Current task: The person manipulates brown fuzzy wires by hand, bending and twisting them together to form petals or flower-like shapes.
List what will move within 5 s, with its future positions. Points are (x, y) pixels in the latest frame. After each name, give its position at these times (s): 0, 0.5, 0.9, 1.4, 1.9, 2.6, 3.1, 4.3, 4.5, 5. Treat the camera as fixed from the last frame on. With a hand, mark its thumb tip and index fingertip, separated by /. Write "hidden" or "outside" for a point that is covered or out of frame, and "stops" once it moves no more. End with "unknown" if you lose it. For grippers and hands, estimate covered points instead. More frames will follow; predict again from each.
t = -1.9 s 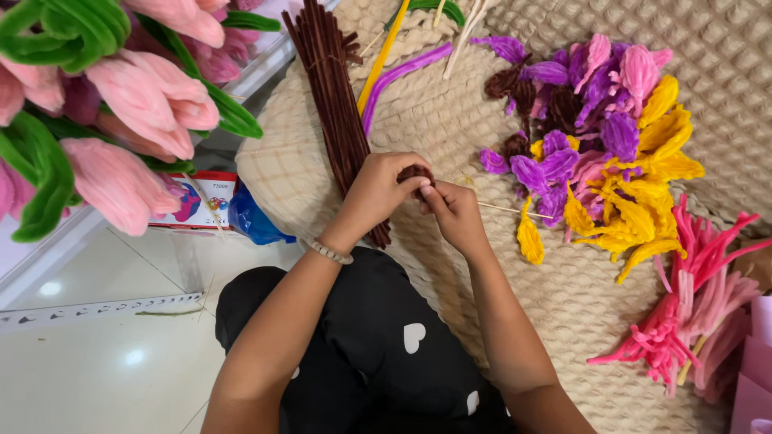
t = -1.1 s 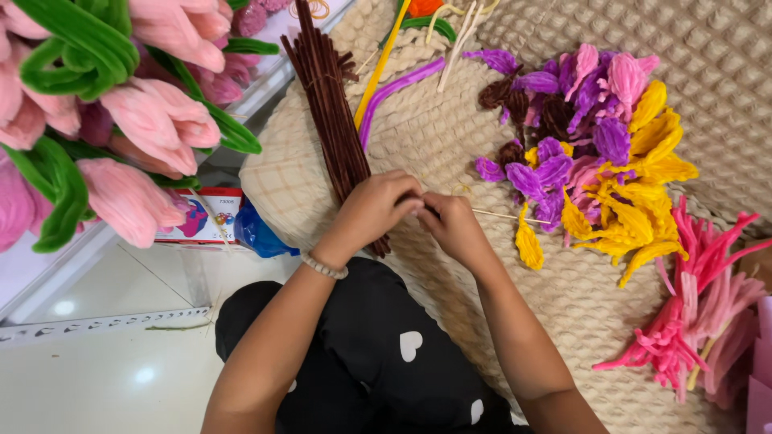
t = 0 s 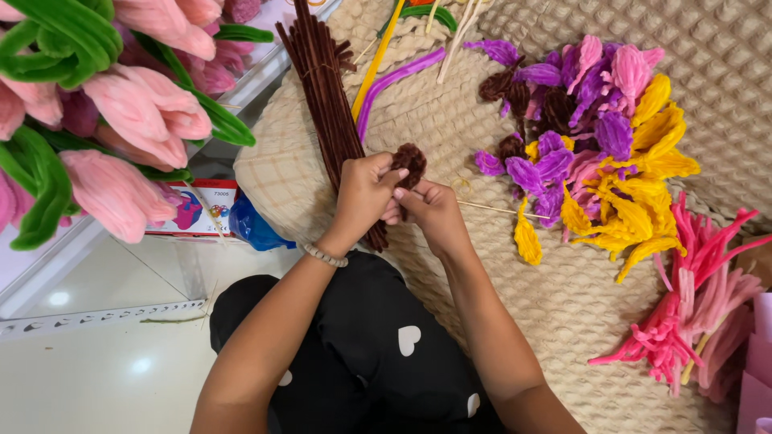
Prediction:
brown pipe-cleaner petal: (409, 164) (407, 163) (398, 170) (404, 173) (398, 178) (407, 153) (407, 162) (413, 162) (392, 150) (387, 137)
left hand: (402, 171)/(388, 189) (397, 163)/(411, 155) (401, 164)/(408, 153) (409, 170)/(420, 158) (412, 171)/(417, 164) (419, 167)/(420, 157) (414, 171)/(411, 164) (434, 178)/(428, 176) (414, 168)/(405, 181) (415, 149)/(408, 156)
right hand: (392, 190)/(390, 193) (400, 186)/(393, 199) (389, 195)/(385, 205) (399, 185)/(397, 202) (392, 197)/(398, 211) (403, 187)/(394, 182) (415, 179)/(398, 187) (411, 173)/(400, 181) (396, 165)/(387, 186) (399, 157)/(398, 159)

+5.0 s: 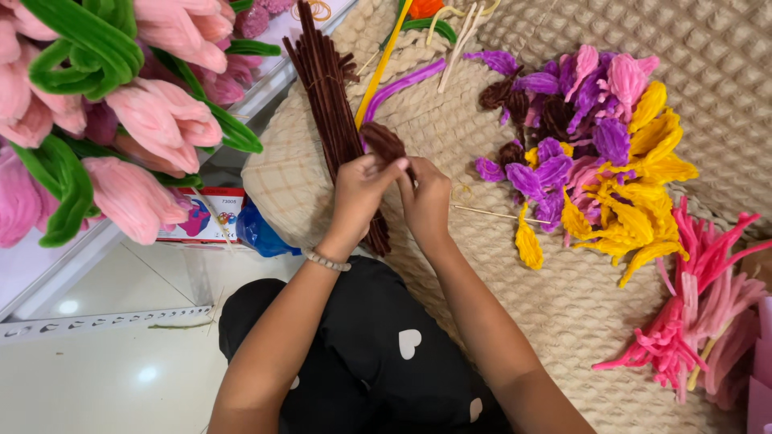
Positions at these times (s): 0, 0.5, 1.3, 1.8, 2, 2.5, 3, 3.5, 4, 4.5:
brown pipe-cleaner petal: (385, 145) (413, 157) (411, 162) (447, 160) (569, 177) (567, 187) stops
bundle of brown pipe cleaners: (337, 130) (337, 130) (337, 130) (337, 130) (337, 130) (337, 130) (323, 133) (352, 138) (373, 145) (340, 141)
small bunch of brown pipe cleaners: hidden hidden hidden hidden hidden hidden hidden hidden (436, 60) (517, 157)
left hand: (413, 156)/(407, 163) (414, 167)/(423, 168) (423, 182)/(426, 140) (409, 168)/(402, 135) (398, 164)/(399, 147) (346, 144)/(348, 132) (323, 136)/(322, 123) (377, 128)/(355, 110) (391, 152)/(375, 124) (376, 119)/(373, 83)
right hand: (399, 164)/(398, 166) (409, 190)/(402, 199) (399, 191)/(409, 193) (440, 186)/(439, 188) (552, 193)/(553, 205) (505, 185)/(517, 186) (324, 137)/(337, 118) (379, 132)/(390, 114) outside (557, 97)/(565, 100)

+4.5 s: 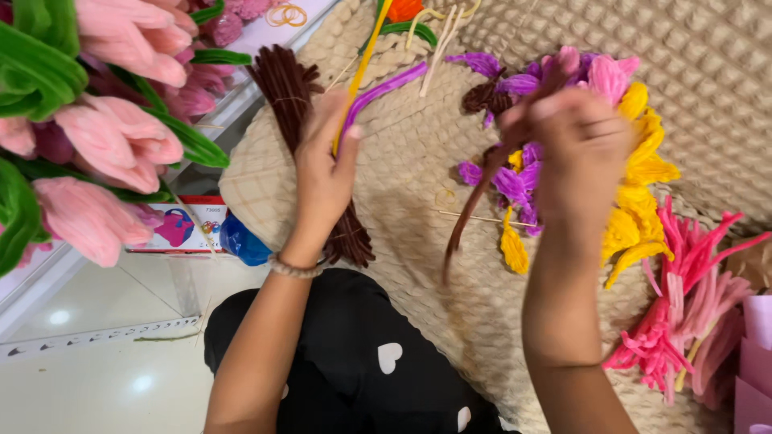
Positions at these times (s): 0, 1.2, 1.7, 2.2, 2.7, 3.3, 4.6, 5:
small bunch of brown pipe cleaners: (495, 163) (433, 203) (386, 174) (395, 219) (399, 241) (429, 199) (434, 211) (432, 217)
left hand: (355, 126)/(350, 91) (411, 117)/(427, 112) (307, 83)/(320, 84) (348, 108)/(357, 107) (369, 124)/(377, 126) (430, 144)/(440, 138) (436, 153)/(447, 142) (444, 162)/(452, 151)
right hand: (531, 103)/(540, 106) (418, 164)/(415, 152) (457, 256)/(454, 240) (457, 348)/(445, 336) (431, 371)/(422, 363) (427, 230)/(434, 225) (433, 172)/(441, 163) (441, 175)/(443, 173)

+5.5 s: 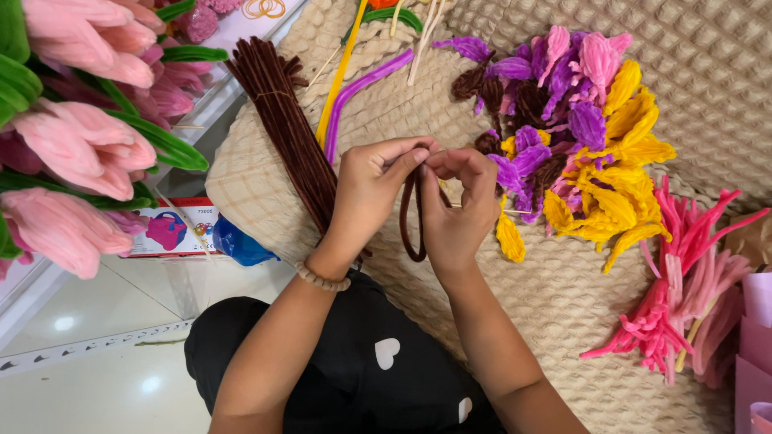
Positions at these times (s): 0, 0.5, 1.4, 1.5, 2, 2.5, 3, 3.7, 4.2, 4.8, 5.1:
small bunch of brown pipe cleaners: (413, 207) (409, 204) (361, 181) (364, 180) (347, 179) (386, 245) (402, 175) (395, 178) (375, 170) (389, 138) (354, 150)
left hand: (425, 149)/(434, 136) (414, 142)/(428, 147) (337, 111)/(351, 109) (336, 109)/(351, 108) (292, 101)/(310, 93) (399, 134)/(414, 133) (391, 128)/(410, 132) (382, 140)/(409, 154) (310, 132)/(336, 144) (374, 154)/(382, 101) (343, 171)/(348, 144)
right hand: (427, 158)/(453, 152) (402, 166)/(387, 171) (376, 208)/(362, 215) (384, 208)/(370, 218) (372, 248)/(365, 267) (393, 226)/(381, 232) (389, 194)/(393, 203) (389, 189)/(399, 196) (389, 178)/(395, 166) (394, 144)/(404, 135) (353, 117)/(354, 107)

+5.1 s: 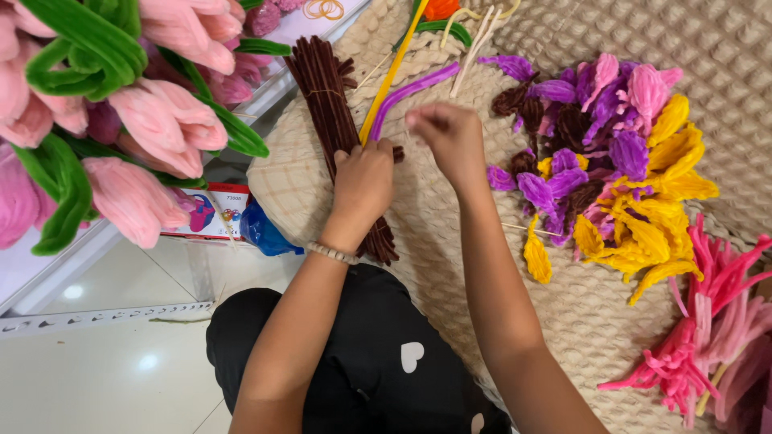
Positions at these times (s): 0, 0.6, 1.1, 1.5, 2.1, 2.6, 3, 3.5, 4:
small bunch of brown pipe cleaners: (394, 154) (394, 169) (385, 153) (430, 159) (442, 178) (440, 170) (439, 171) (434, 172) (441, 179)
single brown pipe cleaner: hidden hidden hidden (488, 162) (471, 165) (473, 172) (442, 144) (451, 161) (460, 162)
left hand: (382, 174)/(389, 148) (378, 182)/(386, 180) (404, 159)/(386, 139) (435, 139)/(460, 127) (459, 176)/(470, 148) (463, 167)/(473, 140) (452, 155)/(468, 151) (454, 171)/(451, 151) (463, 163)/(476, 149)
right hand: (400, 122)/(403, 113) (331, 38)/(331, 45) outside (490, 166)/(516, 135) (462, 172)/(479, 151) (465, 178)/(492, 158) (452, 182)/(483, 157) (465, 197)/(473, 187) (473, 194)/(482, 188)

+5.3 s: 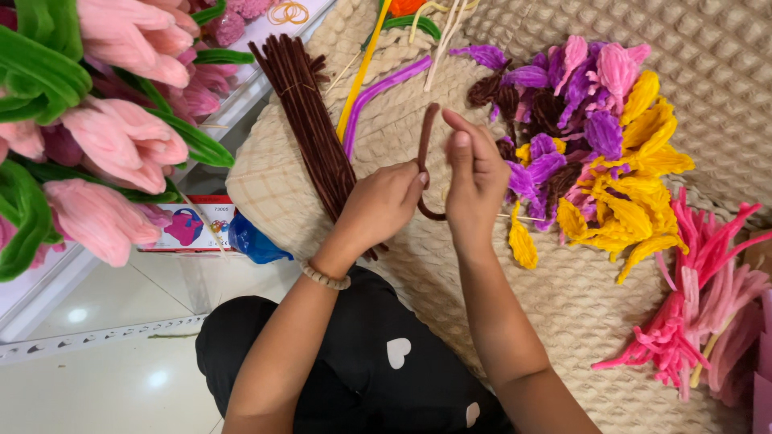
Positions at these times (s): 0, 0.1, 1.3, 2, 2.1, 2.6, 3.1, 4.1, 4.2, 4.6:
small bunch of brown pipe cleaners: (422, 178) (423, 184) hidden hidden hidden (411, 184) (407, 192) (434, 225) (428, 221) (366, 177)
single brown pipe cleaner: (423, 163) (427, 158) (423, 194) (460, 142) (458, 143) (497, 137) (488, 172) (414, 104) (422, 94) (379, 133)
left hand: (423, 174)/(414, 194) (420, 180)/(420, 194) (422, 165)/(429, 166) (420, 163)/(427, 183) (420, 161)/(420, 190) (418, 165)/(419, 194) (425, 194)/(435, 194) (410, 156)/(427, 173) (407, 150)/(426, 161) (371, 128)/(383, 125)
right hand: (462, 132)/(449, 107) (444, 129)/(436, 101) (487, 96)/(458, 110) (569, 69)/(551, 77) (555, 70)/(547, 79) (429, 176)/(417, 170) (439, 189)/(451, 198) (417, 183)/(411, 209) (417, 184)/(408, 204) (480, 211)/(478, 206)

